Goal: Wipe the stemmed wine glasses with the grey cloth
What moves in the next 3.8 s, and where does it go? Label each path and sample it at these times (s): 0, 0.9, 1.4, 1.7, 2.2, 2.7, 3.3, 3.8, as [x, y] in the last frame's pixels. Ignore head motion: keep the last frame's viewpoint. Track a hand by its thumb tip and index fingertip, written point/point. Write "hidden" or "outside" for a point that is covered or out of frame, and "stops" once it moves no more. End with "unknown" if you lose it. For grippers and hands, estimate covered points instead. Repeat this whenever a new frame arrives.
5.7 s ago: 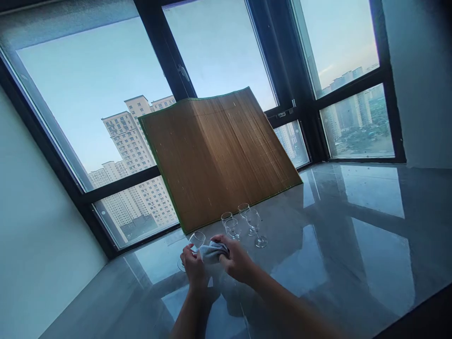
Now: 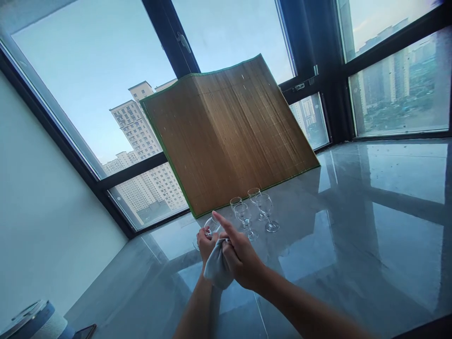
grey cloth: [218, 266] [223, 286] [228, 229] [222, 231] [237, 215] [230, 225] [225, 233] [223, 235]
right hand: [222, 247]/[210, 214] [218, 283]/[198, 248] [238, 223]/[231, 207] [232, 231]/[225, 222] [243, 220]/[240, 212] [228, 229]/[229, 215] [229, 231]/[228, 222] [228, 230]/[229, 220]

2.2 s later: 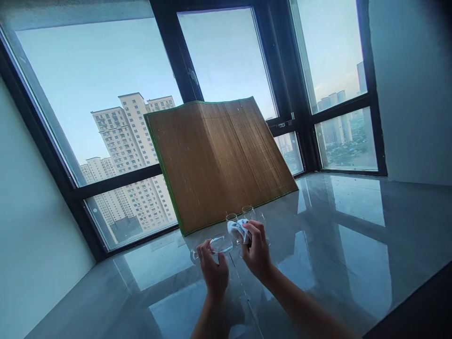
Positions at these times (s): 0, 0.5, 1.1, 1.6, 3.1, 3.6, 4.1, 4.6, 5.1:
grey cloth: [239, 230] [230, 240] [224, 248] [224, 250] [275, 220] [275, 222] [275, 223] [276, 224] [271, 224]
clear stemmed wine glass: [215, 248] [210, 247] [210, 251] [211, 253] [250, 251] stops
left hand: [217, 253]/[213, 242] [212, 254]/[209, 243] [214, 258]/[213, 246] [215, 260]/[213, 249] [258, 255]/[252, 247] [256, 255]/[249, 245] [226, 257]/[229, 255] [250, 270]/[248, 258] [257, 274]/[254, 256]
right hand: [243, 234]/[242, 226] [228, 244]/[229, 230] [229, 247]/[227, 237] [230, 244]/[229, 235] [278, 219]/[280, 212] [277, 219]/[280, 214] stops

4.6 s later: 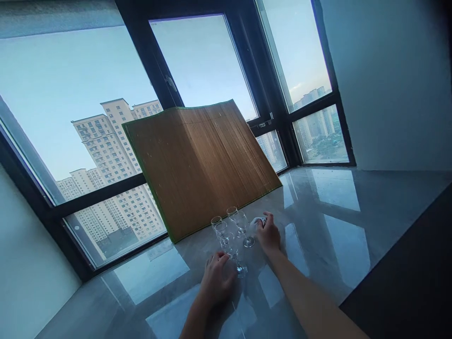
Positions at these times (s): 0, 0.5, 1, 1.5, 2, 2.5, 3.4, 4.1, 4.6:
clear stemmed wine glass: [224, 236] [224, 236] [224, 236] [224, 237] [224, 236] [222, 235] [202, 249] [187, 253] [181, 255]
clear stemmed wine glass: [234, 251] [233, 252] [233, 251] [232, 252] [233, 251] [232, 250] [205, 268] [192, 272] [186, 274]
clear stemmed wine glass: [219, 228] [219, 228] [219, 228] [218, 227] [219, 227] [217, 226] [199, 241] [184, 245] [179, 246]
left hand: [235, 271]/[234, 259] [242, 274]/[240, 256] [240, 268]/[240, 252] [244, 263]/[241, 246] [245, 259]/[238, 240] [243, 257]/[239, 242] [217, 279]/[217, 261] [202, 280]/[202, 263] [196, 281]/[197, 265]

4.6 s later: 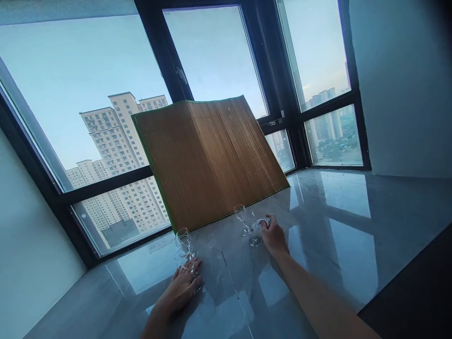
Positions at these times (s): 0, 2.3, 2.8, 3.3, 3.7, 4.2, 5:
clear stemmed wine glass: [242, 218] [242, 218] [233, 221] [224, 224] [221, 226] [220, 226] [217, 227]
clear stemmed wine glass: [250, 226] [246, 228] [238, 231] [230, 234] [226, 236] [225, 236] [222, 237]
right hand: [265, 221]/[266, 215] [243, 234]/[240, 228] unknown

